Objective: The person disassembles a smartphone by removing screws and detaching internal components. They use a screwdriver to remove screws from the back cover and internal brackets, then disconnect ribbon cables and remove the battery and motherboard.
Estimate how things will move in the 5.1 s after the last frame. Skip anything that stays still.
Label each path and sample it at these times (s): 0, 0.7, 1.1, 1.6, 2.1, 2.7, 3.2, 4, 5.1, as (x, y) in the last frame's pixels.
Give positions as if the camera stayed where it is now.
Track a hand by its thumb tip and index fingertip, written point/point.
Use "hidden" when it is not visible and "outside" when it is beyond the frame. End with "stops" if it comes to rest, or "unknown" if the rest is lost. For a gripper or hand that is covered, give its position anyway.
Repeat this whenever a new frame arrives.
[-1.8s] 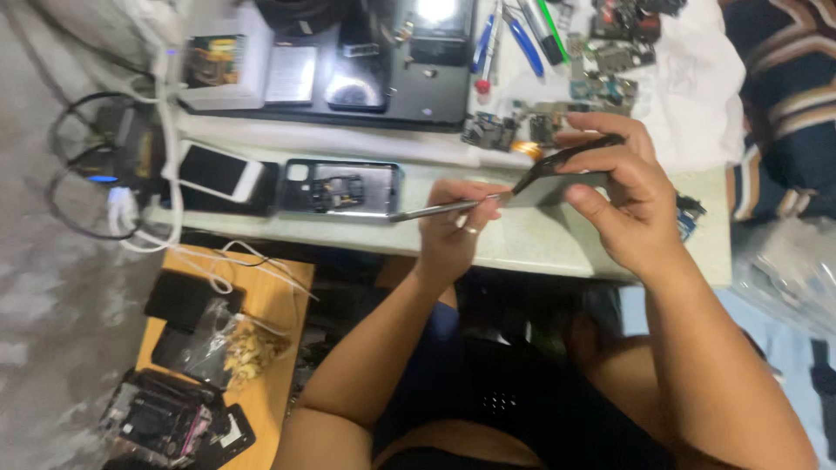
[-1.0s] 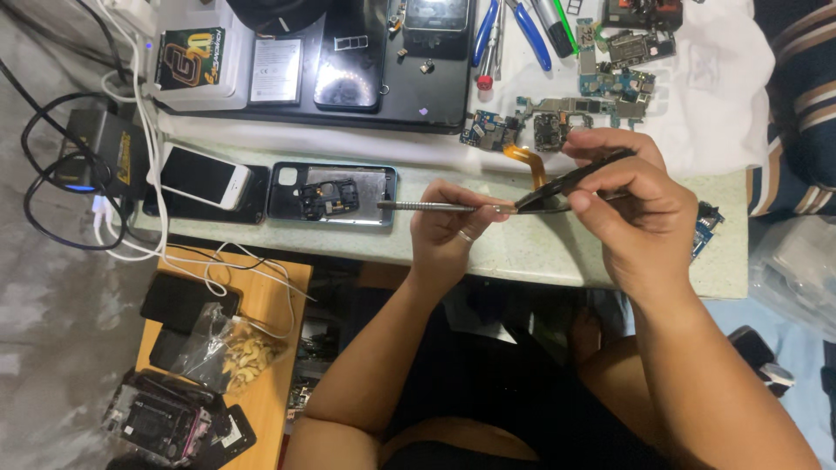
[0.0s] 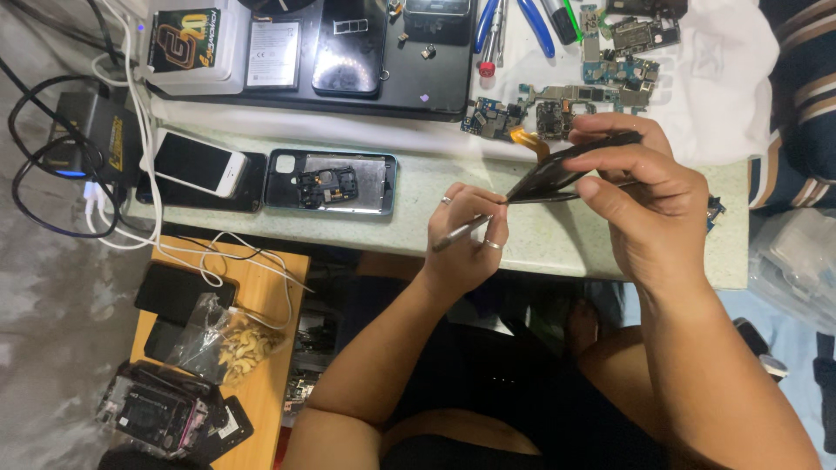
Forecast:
metal craft knife: (465, 230) (451, 190) outside (524, 19) stops
phone display panel with ribbon cable: (555, 193) (554, 194) (562, 200) (566, 208) (585, 209) (591, 167) (600, 178) (691, 159) (792, 90)
phone midframe with green circuit boards: (570, 162) (570, 166) (579, 169) (581, 165) (577, 159) (552, 147) (562, 152) (505, 104) (481, 72)
left hand: (501, 210)/(495, 211) (475, 178)/(457, 153) (513, 43)/(507, 12) (517, 246)/(542, 145) (532, 236)/(601, 135) (535, 222)/(563, 111) (558, 225)/(571, 102) (525, 199)/(529, 63) (515, 149)/(490, 37)
right hand: (577, 189)/(576, 171) (578, 194)/(577, 174) (579, 204)/(576, 182) (591, 212)/(583, 197) (626, 195)/(628, 182) (614, 241)/(674, 73) (543, 213)/(583, 128) (562, 188)/(616, 98) (676, 122)/(704, 68)

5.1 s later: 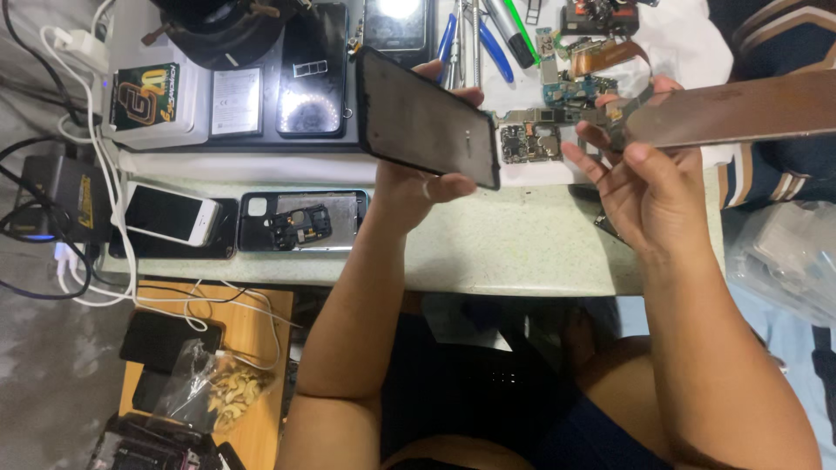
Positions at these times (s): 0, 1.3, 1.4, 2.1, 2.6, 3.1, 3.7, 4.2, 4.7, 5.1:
phone display panel with ribbon cable: (738, 111) (594, 105) (567, 111) (547, 110) (569, 99) (586, 93) (488, 135) (439, 238) (221, 174) (245, 221)
phone midframe with green circuit boards: (427, 120) (513, 227) stops
left hand: (473, 187)/(439, 75) (505, 165)/(497, 156) (511, 171)/(499, 159) (529, 177)/(523, 167) (505, 190)/(494, 191) (534, 277)/(545, 270) (509, 233)/(503, 212) (454, 253)/(443, 246) (238, 225)/(217, 169) (240, 266)/(243, 211)
right hand: (630, 147)/(655, 88) (694, 168)/(557, 160) (658, 178)/(554, 149) (641, 154)/(539, 164) (662, 139)/(540, 145) (661, 157)/(547, 139) (576, 195)/(502, 171) (518, 245)/(485, 287) (561, 139)/(560, 173) (688, 106)/(681, 161)

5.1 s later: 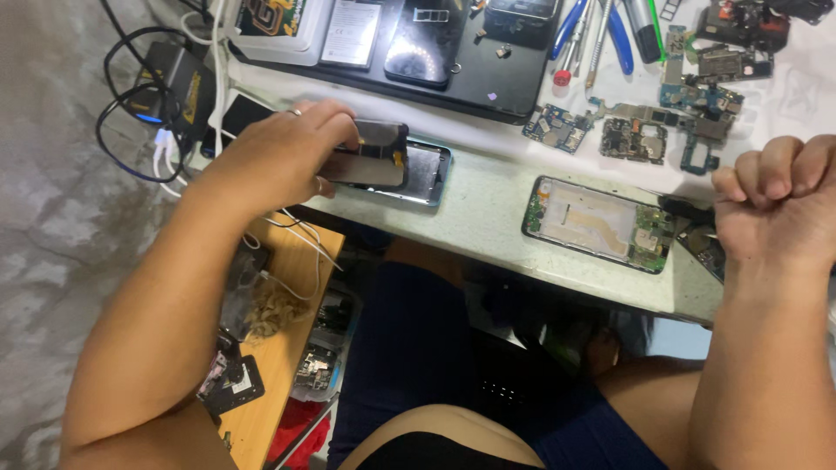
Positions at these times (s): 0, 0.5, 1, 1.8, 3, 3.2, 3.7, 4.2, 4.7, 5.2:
phone display panel with ribbon cable: (355, 151) (402, 167) (408, 158) stops
phone midframe with green circuit boards: (598, 223) (598, 223) (598, 223) (620, 213) (664, 179) (655, 186) (650, 184) (642, 192) (629, 199) (604, 213)
left hand: (329, 197)/(348, 145) (359, 203)/(388, 159) (545, 259)/(560, 203) (551, 239)/(567, 195) (564, 195)/(553, 161) (548, 178)/(544, 178) (546, 189)/(541, 181) (547, 195)/(540, 184) (570, 223)/(572, 208) (568, 212)/(574, 172)
right hand: (824, 145)/(798, 201) outside/(810, 205) outside/(818, 200) outside (734, 159)/(714, 138) (722, 165)/(707, 138) (715, 163)/(696, 139) (703, 164)/(684, 145) (678, 173)/(668, 166) (646, 182)/(637, 169)

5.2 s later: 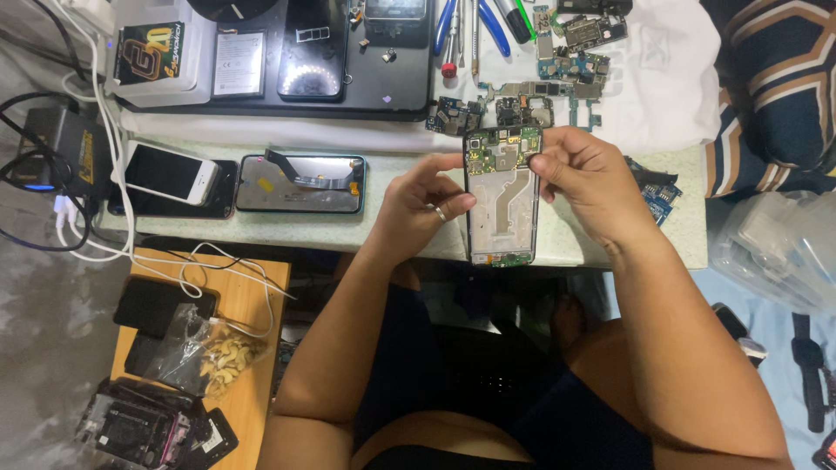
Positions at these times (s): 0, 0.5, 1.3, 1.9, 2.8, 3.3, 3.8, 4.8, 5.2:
phone midframe with green circuit boards: (503, 196) (500, 199) (499, 202) (490, 229) (493, 239) (489, 243) (491, 247) (493, 236) (493, 236)
left hand: (472, 201)/(469, 163) (471, 200)/(466, 157) (470, 201)/(460, 137) (476, 208)/(489, 174) (483, 204)/(486, 182) (488, 201)/(487, 189) (492, 196)/(489, 194) (352, 31)/(358, 33) (363, 35)/(368, 29)
right hand: (535, 158)/(526, 148) (542, 155)/(528, 150) (549, 159)/(530, 135) (520, 196)/(524, 168) (501, 192)/(505, 185) (521, 190)/(500, 189) (516, 199)/(508, 181) (550, 161)/(551, 154) (551, 121)/(575, 152)

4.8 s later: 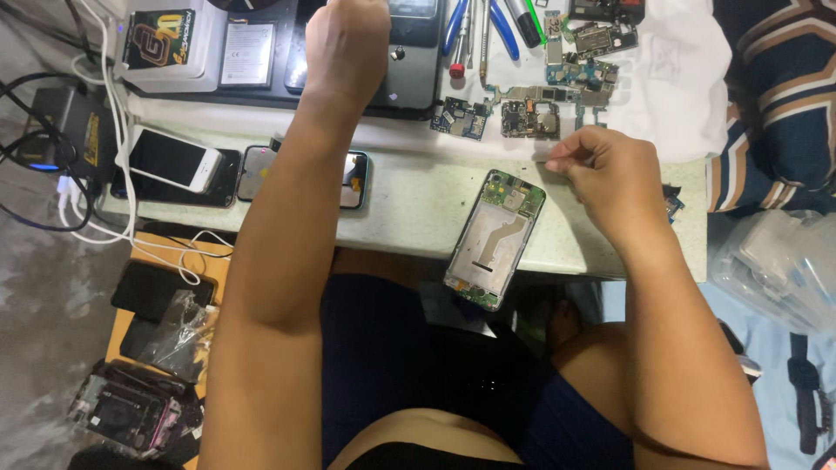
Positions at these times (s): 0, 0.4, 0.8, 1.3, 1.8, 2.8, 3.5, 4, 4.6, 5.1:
metal craft knife: (485, 39) (485, 39) (485, 39) (485, 39) (466, 72) (427, 140) (433, 231) (445, 256) stops
phone midframe with green circuit boards: (495, 239) (495, 239) (495, 239) (495, 239) (495, 239) (488, 252) (487, 253) (487, 262) (487, 271) (501, 278)
left hand: (364, 25)/(370, 27) (374, 29)/(380, 24) (422, 26)/(437, 19) (453, 31)/(460, 34) (486, 47)/(468, 53) (436, 162)/(438, 139) (456, 234)/(461, 222) (463, 258)/(472, 239) (459, 265)/(468, 247) (461, 263)/(467, 253)
right hand: (556, 164)/(557, 157) (558, 125)/(581, 157) (571, 125)/(584, 118) (562, 128)/(577, 135) (565, 125)/(581, 138) (507, 223)/(498, 185) (508, 233)/(507, 194) (509, 248)/(520, 209) (502, 255)/(502, 217) (510, 256)/(505, 222)

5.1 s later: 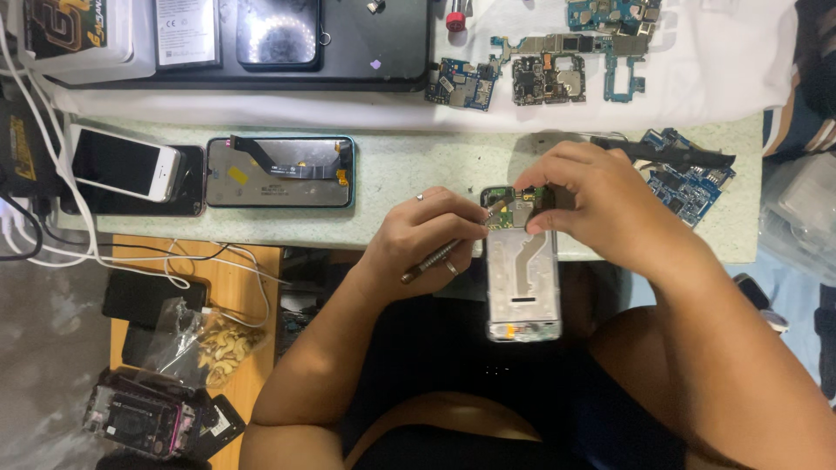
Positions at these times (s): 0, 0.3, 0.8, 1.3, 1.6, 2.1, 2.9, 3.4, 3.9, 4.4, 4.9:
metal craft knife: (447, 248) (447, 245) (462, 263) (457, 267) (456, 264) (454, 265) (456, 266) (481, 264) (478, 258) (480, 256) (483, 249)
phone midframe with green circuit boards: (521, 264) (539, 265) (556, 264) (560, 264) (560, 264) (559, 263) (559, 263) (562, 263) (524, 250) stops
left hand: (470, 244)/(477, 234) (469, 246)/(479, 233) (469, 271)/(487, 249) (469, 266)/(487, 246) (475, 260)/(485, 245) (483, 252)/(486, 238) (474, 262)/(477, 248) (484, 280)/(486, 263) (477, 280)/(475, 263) stops
right hand: (528, 229)/(521, 188) (539, 230)/(521, 193) (544, 227)/(515, 196) (547, 230)/(516, 198) (545, 229)/(515, 199) (546, 229)/(517, 197) (545, 228)/(516, 195) (548, 228)/(515, 194) (533, 218)/(516, 172) stops

